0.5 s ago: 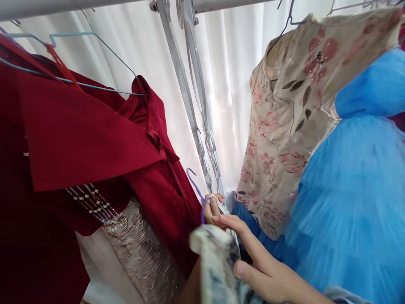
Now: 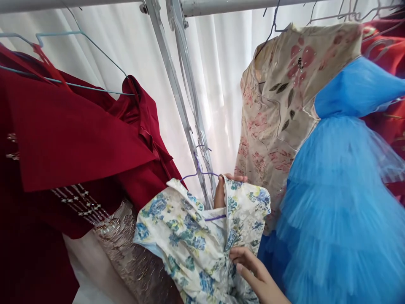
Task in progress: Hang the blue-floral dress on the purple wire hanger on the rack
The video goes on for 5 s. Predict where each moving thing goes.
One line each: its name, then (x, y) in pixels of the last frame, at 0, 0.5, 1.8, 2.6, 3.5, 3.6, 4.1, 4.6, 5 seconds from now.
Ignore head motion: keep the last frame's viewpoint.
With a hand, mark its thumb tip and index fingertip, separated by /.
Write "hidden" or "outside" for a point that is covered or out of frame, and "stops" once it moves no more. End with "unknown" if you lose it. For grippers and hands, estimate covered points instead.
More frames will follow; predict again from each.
white dress with blue floral print: (202, 245) (200, 238) (208, 232) (219, 236) (233, 227) (238, 234) (246, 300) (233, 266) (207, 238)
right hand: (238, 265)/(230, 256) (220, 246)/(224, 262) (215, 237)/(217, 253) (213, 200)/(212, 211) (215, 240)/(222, 250) (219, 230)/(222, 245) (247, 297)/(252, 296) (253, 223)/(259, 219) (234, 193)/(236, 196)

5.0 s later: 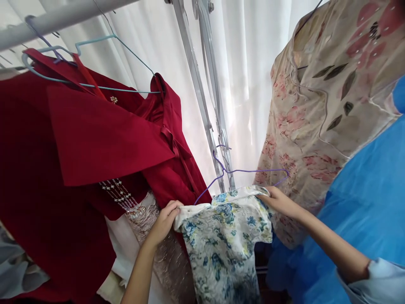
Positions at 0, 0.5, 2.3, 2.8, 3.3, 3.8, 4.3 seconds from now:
white dress with blue floral print: (223, 241) (218, 239) (203, 251) (215, 237) (223, 227) (227, 226) (234, 234)
left hand: (181, 207)/(185, 212) (196, 191)/(200, 188) unknown
right hand: (256, 197)/(258, 201) (249, 209)/(249, 215) outside/(197, 269) unknown

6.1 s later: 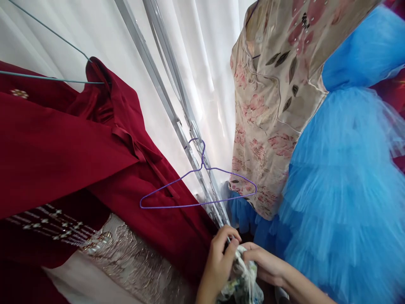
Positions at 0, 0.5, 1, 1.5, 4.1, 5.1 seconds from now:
white dress with blue floral print: (242, 279) (262, 228) (228, 231) (217, 217) (205, 235) (223, 220)
left hand: (242, 243)/(247, 245) (234, 247)/(232, 243) (189, 249)/(189, 255) (142, 203)/(151, 198) (207, 280)/(205, 278) (237, 252)/(239, 256)
right hand: (242, 261)/(240, 263) (263, 180)/(265, 185) (227, 177)/(228, 181) (238, 177)/(235, 179) (217, 249)/(222, 255) (214, 190)/(218, 199)

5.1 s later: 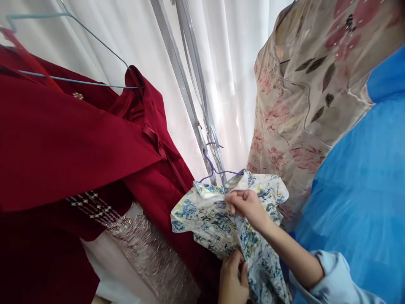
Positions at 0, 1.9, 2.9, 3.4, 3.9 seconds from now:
white dress with blue floral print: (233, 228) (250, 270) (270, 219) (230, 252) (216, 240)
left hand: (244, 265)/(246, 269) (248, 245)/(251, 238) unknown
right hand: (227, 196)/(230, 207) (236, 232)/(238, 248) (254, 158)/(261, 159) (242, 181)/(246, 185) (249, 194)/(249, 198)

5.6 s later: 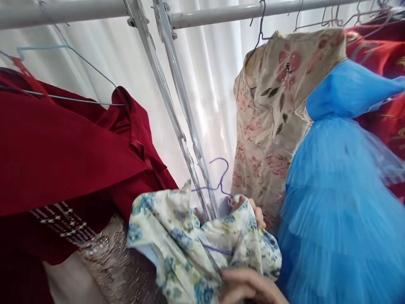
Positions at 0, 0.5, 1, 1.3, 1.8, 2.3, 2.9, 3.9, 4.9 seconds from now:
white dress with blue floral print: (199, 249) (199, 253) (200, 256) (201, 257) (215, 257) (226, 243) (216, 233) (207, 227) (231, 237)

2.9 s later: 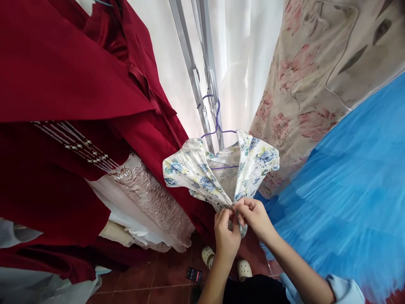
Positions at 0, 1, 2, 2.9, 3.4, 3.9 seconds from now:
white dress with blue floral print: (220, 182) (214, 175) (234, 187) (246, 234) (253, 215) (221, 196)
left hand: (234, 217)/(238, 220) (214, 161)/(218, 159) (185, 171)/(184, 177) (245, 214)/(248, 206) (229, 218)/(228, 215) (199, 200)/(198, 191)
right hand: (235, 202)/(239, 212) (220, 160)/(221, 171) (238, 212)/(242, 216) (237, 238)/(235, 233) (279, 198)/(256, 183) (241, 147)/(235, 145)

